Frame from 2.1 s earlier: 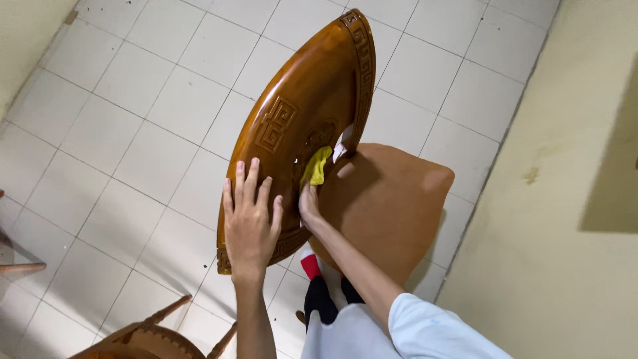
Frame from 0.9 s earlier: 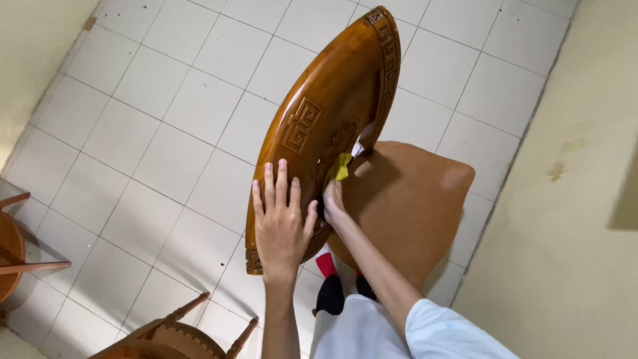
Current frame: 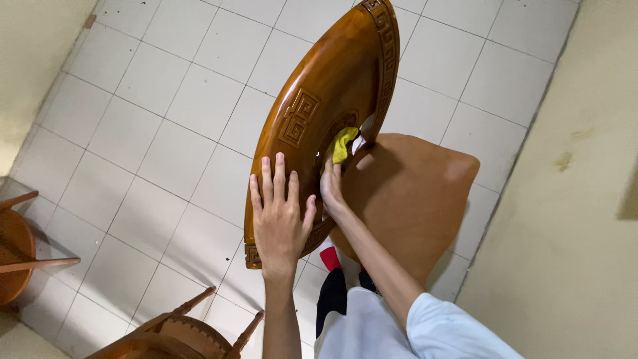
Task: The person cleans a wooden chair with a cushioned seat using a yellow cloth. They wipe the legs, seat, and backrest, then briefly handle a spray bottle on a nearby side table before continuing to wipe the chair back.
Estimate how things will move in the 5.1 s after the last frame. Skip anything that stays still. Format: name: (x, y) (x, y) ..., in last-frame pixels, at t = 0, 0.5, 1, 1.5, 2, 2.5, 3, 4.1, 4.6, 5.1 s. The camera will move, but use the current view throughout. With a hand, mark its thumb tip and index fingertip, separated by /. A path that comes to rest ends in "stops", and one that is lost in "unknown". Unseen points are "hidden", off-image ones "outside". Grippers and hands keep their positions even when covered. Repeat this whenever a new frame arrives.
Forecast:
yellow cleaning cloth: (342, 145) (336, 144) (335, 148) (340, 141) (338, 145) (349, 147) (328, 175) (347, 113) (329, 140) (351, 134)
left hand: (311, 194)/(290, 171) (309, 195)/(291, 172) (304, 193)/(291, 173) (296, 192)/(290, 174) (297, 192)/(291, 173) (300, 191)/(290, 175) (299, 191)/(290, 174) (300, 192)/(290, 172) (301, 195)/(291, 172) (327, 189)/(306, 166)
right hand: (331, 159)/(336, 156) (325, 163)/(322, 158) (330, 159)/(330, 154) (329, 159)/(329, 155) (335, 151)/(331, 150) (341, 150)/(341, 152) (324, 189)/(325, 187) (335, 127)/(339, 121) (319, 164)/(315, 152) (341, 143)/(341, 143)

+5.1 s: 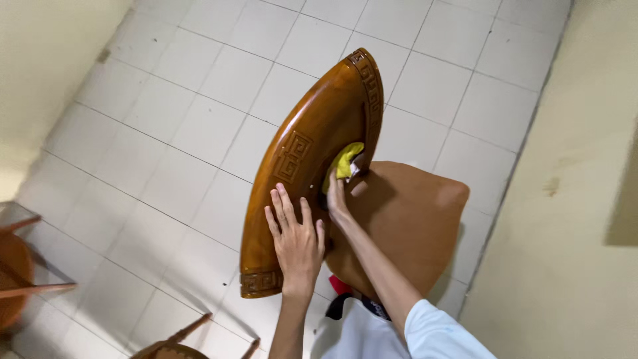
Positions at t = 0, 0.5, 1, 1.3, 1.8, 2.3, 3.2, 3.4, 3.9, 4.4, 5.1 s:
yellow cleaning cloth: (345, 162) (328, 163) (335, 176) (327, 183) (332, 188) (342, 159) (344, 153) (353, 158) (354, 146) (338, 174) (344, 170)
right hand: (335, 171)/(336, 169) (316, 181)/(311, 189) (318, 191)/(326, 186) (319, 197)/(310, 194) (313, 203)/(313, 199) (330, 171)/(331, 169) (333, 166)/(333, 165) (342, 172)/(345, 165) (342, 157)/(347, 151) (328, 185)/(326, 179) (336, 179)/(342, 174)

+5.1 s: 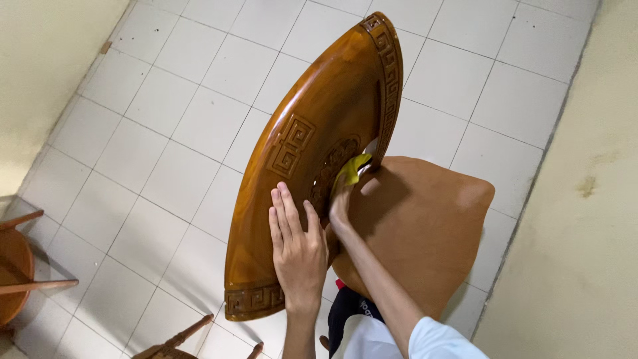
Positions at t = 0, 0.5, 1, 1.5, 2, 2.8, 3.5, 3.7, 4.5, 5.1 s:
yellow cleaning cloth: (353, 169) (352, 151) (338, 194) (339, 183) (336, 183) (341, 176) (344, 178) (357, 161) (347, 190) (328, 205)
left hand: (315, 221)/(304, 202) (326, 223)/(314, 204) (331, 251)/(323, 226) (330, 255)/(325, 229) (330, 260)/(326, 231) (340, 255)/(324, 232) (340, 254)/(327, 231) (341, 252)/(327, 230) (341, 261)/(328, 236) (350, 249)/(332, 216)
right hand: (344, 178)/(351, 173) (342, 162)/(345, 156) (325, 208)/(324, 204) (332, 195)/(330, 190) (331, 199)/(328, 197) (336, 193)/(333, 190) (341, 196)/(342, 195) (348, 176)/(352, 167) (341, 198)/(335, 196) (335, 251)/(318, 240)

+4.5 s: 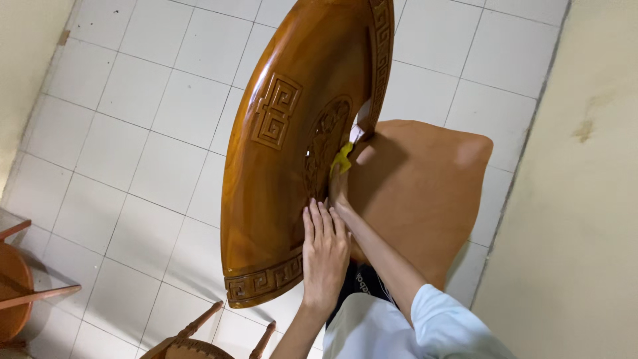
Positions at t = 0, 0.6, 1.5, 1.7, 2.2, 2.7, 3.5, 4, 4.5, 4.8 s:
yellow cleaning cloth: (342, 160) (324, 177) (373, 219) (391, 204) (423, 232) (457, 307) outside outside outside outside
left hand: (345, 233)/(328, 208) (352, 218)/(330, 186) (361, 229)/(324, 194) (372, 221)/(344, 194) (394, 231)/(389, 219) (428, 285)/(425, 280) outside outside outside outside
right hand: (337, 169)/(330, 167) (337, 223)/(318, 214) (401, 193)/(367, 196) (432, 185)/(395, 183) (463, 233)/(438, 217) (506, 328)/(481, 292) outside outside outside outside

